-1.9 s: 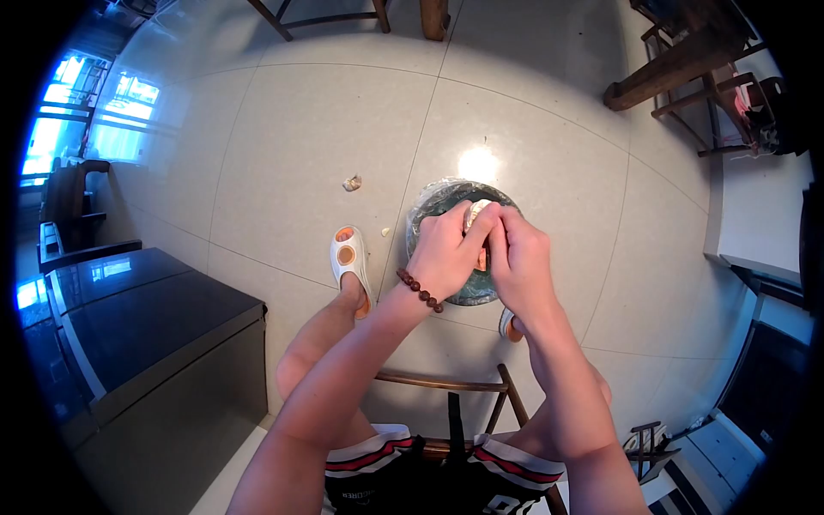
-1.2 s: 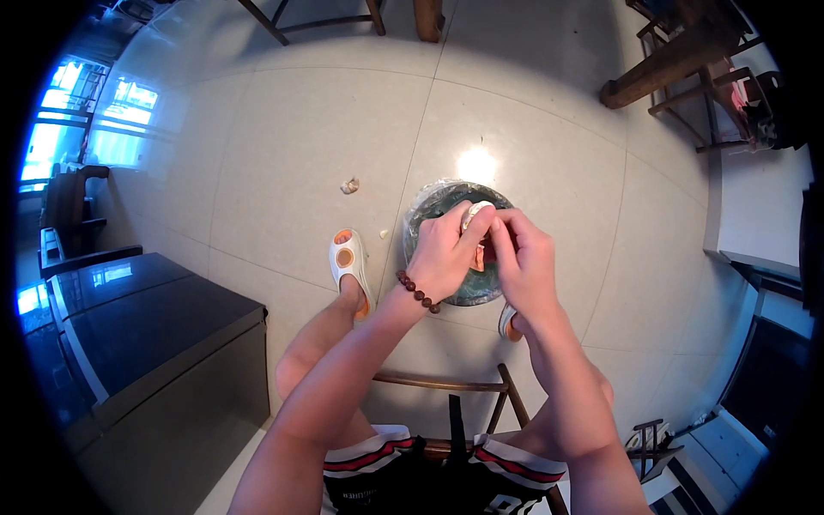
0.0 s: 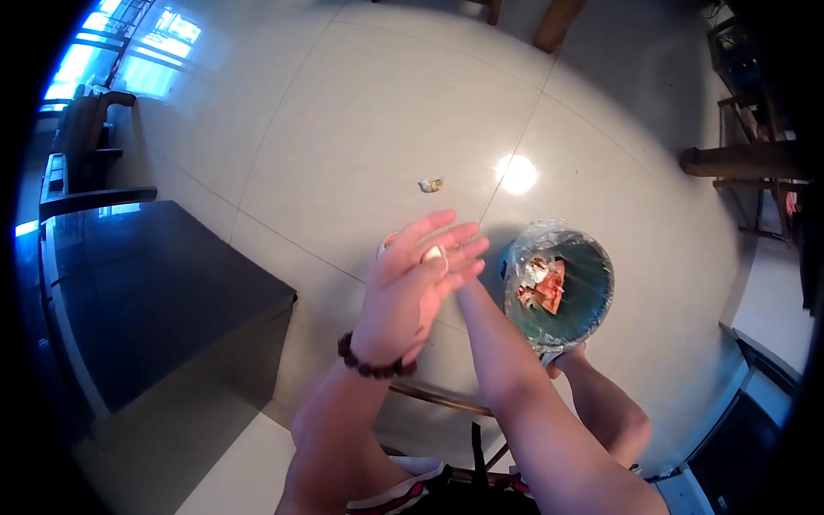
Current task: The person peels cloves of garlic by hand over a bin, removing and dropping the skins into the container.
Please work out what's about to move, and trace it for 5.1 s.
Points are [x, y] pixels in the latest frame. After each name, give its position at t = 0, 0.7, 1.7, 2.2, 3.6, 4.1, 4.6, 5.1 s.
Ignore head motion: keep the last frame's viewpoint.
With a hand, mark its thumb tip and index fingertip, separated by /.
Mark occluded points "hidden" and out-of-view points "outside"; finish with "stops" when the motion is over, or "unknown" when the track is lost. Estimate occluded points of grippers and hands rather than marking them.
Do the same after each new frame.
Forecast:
garlic clove: [434, 256] [559, 308] [638, 312] [627, 317] [598, 303] [605, 310] [618, 316] [623, 306]
left hand: [444, 261]/[451, 214] [571, 306]/[579, 251] [640, 314]/[634, 304] [633, 307]/[624, 307] [611, 295]/[603, 289] [608, 316]/[605, 313] [619, 319]/[612, 323] [595, 323]/[588, 306]
right hand: [440, 241]/[451, 242] [621, 265]/[624, 238] [647, 318]/[645, 311] [639, 318]/[637, 319] [605, 310]/[605, 305] [615, 327]/[612, 307] [620, 321]/[618, 311] [624, 310]/[623, 303]

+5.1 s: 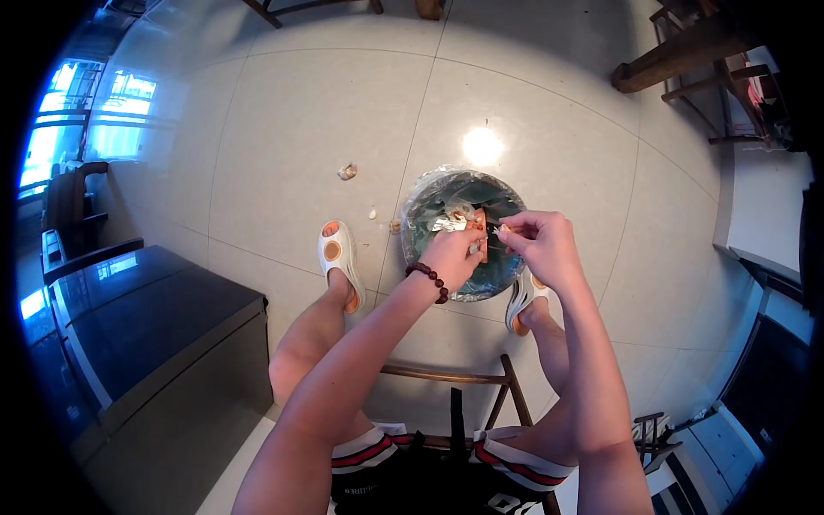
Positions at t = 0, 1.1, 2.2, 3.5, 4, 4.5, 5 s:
garlic clove: [503, 229] [491, 220] [494, 219] [492, 211] [493, 211] [487, 209] [478, 207]
left hand: [485, 256]/[478, 240] [493, 230]/[494, 217] [486, 216]/[497, 206] [480, 212]/[492, 199] [482, 212]/[497, 200] [470, 204]/[496, 204] [475, 211]/[487, 198]

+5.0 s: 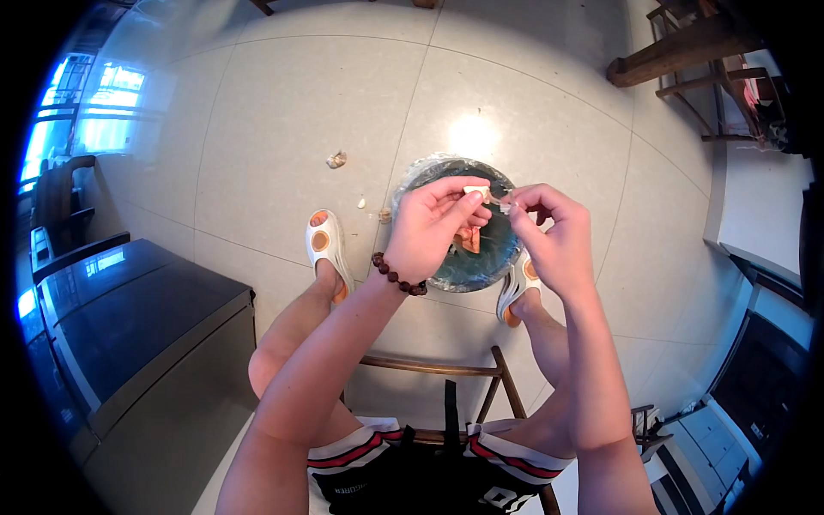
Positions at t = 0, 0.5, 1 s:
right hand: [515, 208]/[516, 207] [507, 240]/[510, 238] [496, 202]/[497, 197]

